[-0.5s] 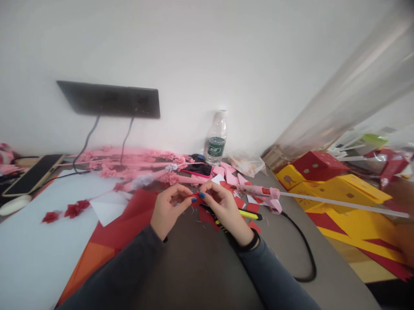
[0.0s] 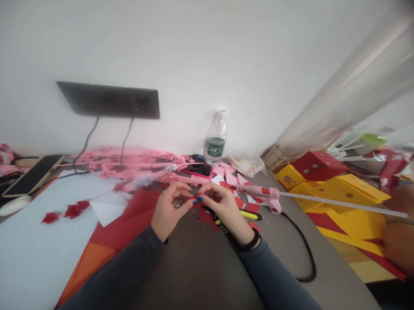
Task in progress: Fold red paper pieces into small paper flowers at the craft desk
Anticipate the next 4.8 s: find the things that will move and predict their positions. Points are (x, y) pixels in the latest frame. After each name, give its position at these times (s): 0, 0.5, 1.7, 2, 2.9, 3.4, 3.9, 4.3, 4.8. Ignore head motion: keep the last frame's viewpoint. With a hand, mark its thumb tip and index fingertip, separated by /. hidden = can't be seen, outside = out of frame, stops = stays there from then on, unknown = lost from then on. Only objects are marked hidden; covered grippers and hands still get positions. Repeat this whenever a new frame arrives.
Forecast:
left hand: (193, 200)/(189, 192) (193, 199)/(184, 194) (193, 197)/(182, 193) (193, 199)/(185, 193) (190, 196)/(191, 195) (191, 196)/(193, 197) (192, 198)/(192, 203) (188, 197)/(193, 200) (194, 197)/(196, 195)
right hand: (197, 194)/(199, 195) (211, 181)/(214, 191) (197, 198)/(190, 192) (197, 200)/(191, 193) (198, 195)/(195, 194) (197, 196)/(199, 195) (199, 193)/(201, 196) (196, 196)/(198, 202) (199, 195)/(201, 200)

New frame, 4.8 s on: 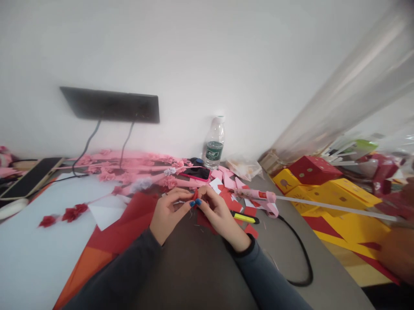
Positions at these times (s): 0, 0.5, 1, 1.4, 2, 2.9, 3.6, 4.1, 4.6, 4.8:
left hand: (192, 200)/(195, 198) (190, 200)/(192, 202) (192, 201)/(192, 203) (186, 201)/(192, 194) (185, 200)/(195, 197) (187, 198)/(191, 198) (187, 199)/(186, 192) (189, 199)/(185, 191) (188, 198)/(190, 199) (189, 198)/(189, 199)

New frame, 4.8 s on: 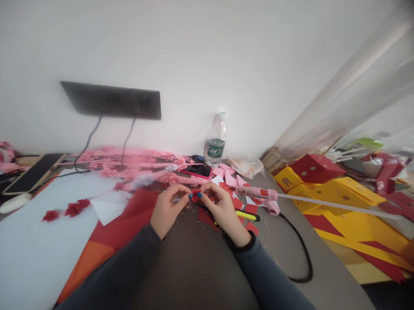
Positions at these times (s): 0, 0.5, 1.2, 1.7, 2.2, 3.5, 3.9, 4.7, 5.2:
left hand: (190, 195)/(190, 195) (189, 194)/(187, 191) (192, 193)/(187, 190) (193, 194)/(184, 191) (195, 193)/(190, 192) (194, 196)/(194, 186) (193, 198)/(193, 187) (192, 196)/(193, 188) (193, 192)/(198, 195)

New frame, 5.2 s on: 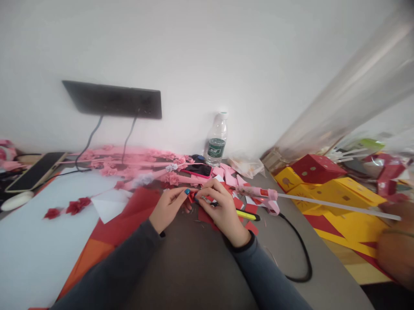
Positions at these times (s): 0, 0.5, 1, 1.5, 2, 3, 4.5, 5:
left hand: (193, 191)/(198, 194) (194, 193)/(198, 201) (195, 199)/(190, 212) (194, 191)/(196, 192) (197, 201)/(199, 194) (196, 197)/(194, 188) (194, 194)/(193, 184) (196, 197)/(196, 188)
right hand: (199, 195)/(197, 199) (198, 197)/(195, 200) (190, 207)/(190, 211) (200, 192)/(199, 192) (200, 194)/(199, 197) (199, 191)/(201, 193) (197, 193)/(202, 195) (198, 193)/(200, 197)

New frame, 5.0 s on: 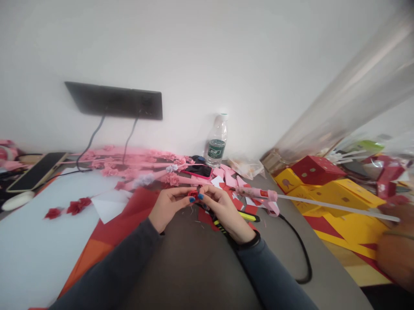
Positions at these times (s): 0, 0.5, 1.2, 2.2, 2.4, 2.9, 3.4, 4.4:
small folded red paper flower: (195, 195) (197, 198) (194, 192) (194, 190) (195, 191) (195, 192) (192, 196) (183, 185)
left hand: (197, 198)/(196, 189) (198, 200)/(198, 192) (196, 195)/(194, 189) (195, 194)/(191, 190) (195, 195)/(192, 191) (193, 193)/(193, 189) (193, 192)/(193, 196) (183, 182)/(183, 180)
right hand: (198, 194)/(200, 197) (201, 195)/(205, 197) (199, 192)/(203, 194) (200, 193)/(203, 197) (200, 194)/(200, 198) (201, 196)/(200, 198) (199, 198)/(196, 203) (208, 190)/(204, 188)

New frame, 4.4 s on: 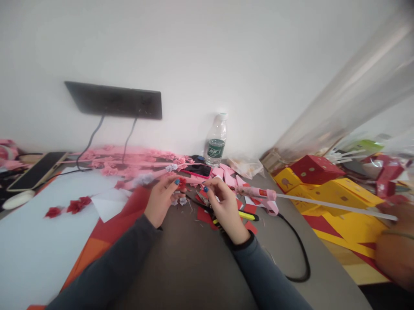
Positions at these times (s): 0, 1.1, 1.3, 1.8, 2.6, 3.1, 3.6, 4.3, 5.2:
small folded red paper flower: (182, 184) (158, 195) stops
red paper sheet: (136, 208) (136, 208) (136, 208) (136, 208) (138, 217) (195, 190) (193, 197) (191, 209) (198, 212)
left hand: (182, 181)/(182, 179) (180, 190)/(188, 174) (175, 187)/(180, 170) (198, 220)/(211, 201) (146, 199)/(153, 199) (190, 184)/(189, 178) (191, 190)/(192, 187) (195, 200)/(196, 203) (195, 199)/(204, 198)
right hand: (207, 189)/(203, 187) (207, 187)/(203, 184) (207, 187)/(203, 184) (203, 193)/(199, 190) (205, 188)/(201, 185) (207, 197)/(199, 183) (198, 211)/(196, 210) (196, 217)/(192, 212) (201, 197)/(206, 200)

